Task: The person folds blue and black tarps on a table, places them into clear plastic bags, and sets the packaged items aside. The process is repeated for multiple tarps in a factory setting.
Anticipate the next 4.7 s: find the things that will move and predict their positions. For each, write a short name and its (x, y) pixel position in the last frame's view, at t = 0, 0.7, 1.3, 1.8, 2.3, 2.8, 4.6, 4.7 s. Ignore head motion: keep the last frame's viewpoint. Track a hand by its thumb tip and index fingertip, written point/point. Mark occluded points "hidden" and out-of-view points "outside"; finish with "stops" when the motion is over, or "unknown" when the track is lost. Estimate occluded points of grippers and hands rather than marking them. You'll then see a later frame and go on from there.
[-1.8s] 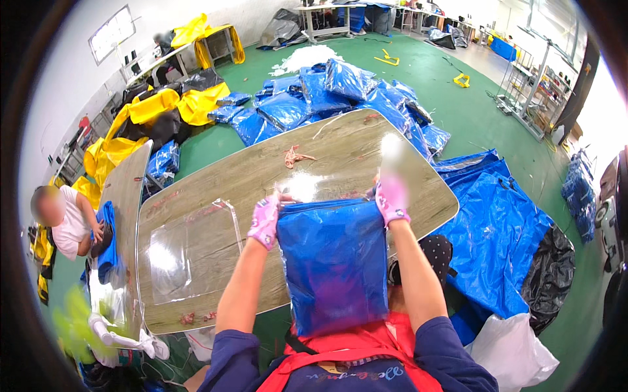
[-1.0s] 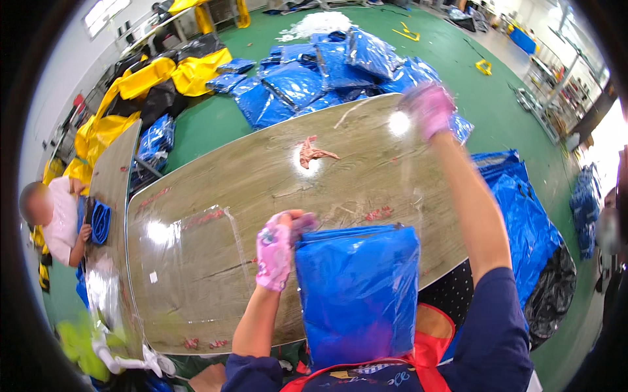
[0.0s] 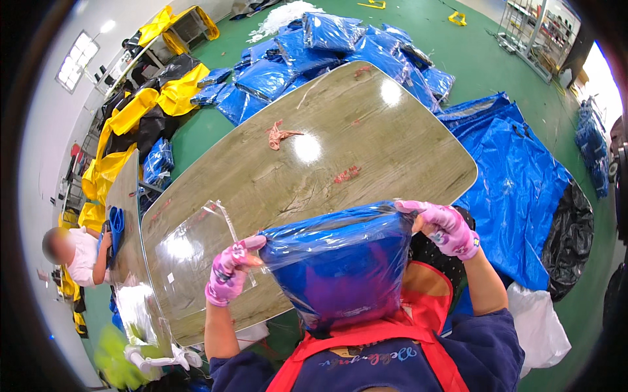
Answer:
folded blue tarp in clear bag: (339, 265) (357, 268) (277, 24) hidden hidden hidden hidden hidden
blue and black tarp with straps: (520, 191) (520, 191) (520, 191) (550, 196) (378, 201) (359, 210) (312, 199) (310, 206)
left hand: (252, 261)/(257, 261) (355, 247)/(333, 219) (216, 81)/(219, 78) (349, 152)/(353, 157) (195, 176)/(224, 165) (190, 218)/(182, 211) (348, 227)/(336, 203) (342, 226)/(331, 204)
right hand: (420, 230)/(414, 226) (401, 220)/(408, 189) (461, 228)/(469, 215) (540, 150)/(539, 129) (291, 356)/(275, 350) (270, 310)/(256, 291) (444, 222)/(418, 211) (447, 221)/(420, 210)

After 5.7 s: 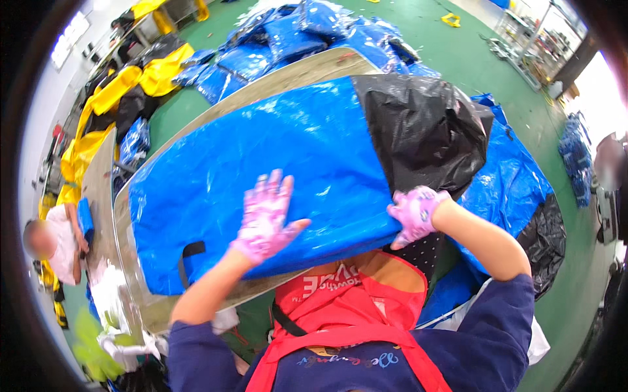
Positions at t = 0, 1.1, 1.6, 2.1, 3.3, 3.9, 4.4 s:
blue and black tarp with straps: (309, 171) (331, 211) (282, 239) (259, 255) (321, 214) (271, 221) (241, 234)
left hand: (303, 236)/(285, 189) (408, 231)/(423, 212) (191, 284)/(203, 270) (158, 304)/(151, 291) (362, 226)/(355, 185) (384, 214)/(382, 186) (281, 262)/(275, 238)
right hand: (396, 227)/(390, 202) (416, 165)/(419, 161) (413, 163)/(421, 161) (418, 152)/(427, 151) (434, 153)/(448, 159) (337, 228)/(328, 199) (297, 247)/(265, 228)

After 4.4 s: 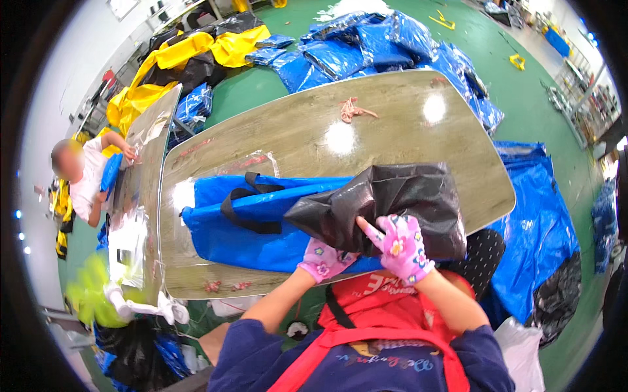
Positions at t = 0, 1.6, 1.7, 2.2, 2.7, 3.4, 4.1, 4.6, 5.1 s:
blue and black tarp with straps: (329, 218) (384, 201) (387, 197) (390, 222) (430, 134) (423, 168) (437, 227) (418, 239) (420, 237)
clear plastic bag: (216, 181) (216, 181) (216, 181) (216, 181) (216, 181) (216, 181) (300, 190) stops
left hand: (357, 254)/(357, 230) (434, 184)/(426, 146) (434, 190)/(432, 154) (413, 179)/(417, 156) (394, 193)/(380, 169) (347, 129)/(340, 121) (343, 212)/(336, 186) (332, 207)/(332, 189) (331, 203)/(332, 187)
right hand: (387, 242)/(365, 217) (353, 263)/(344, 253) (382, 282)/(376, 272) (430, 246)/(431, 204) (462, 180)/(461, 177) (448, 202)/(446, 193) (472, 263)/(465, 246) (457, 259)/(452, 247) (459, 259)/(455, 249)

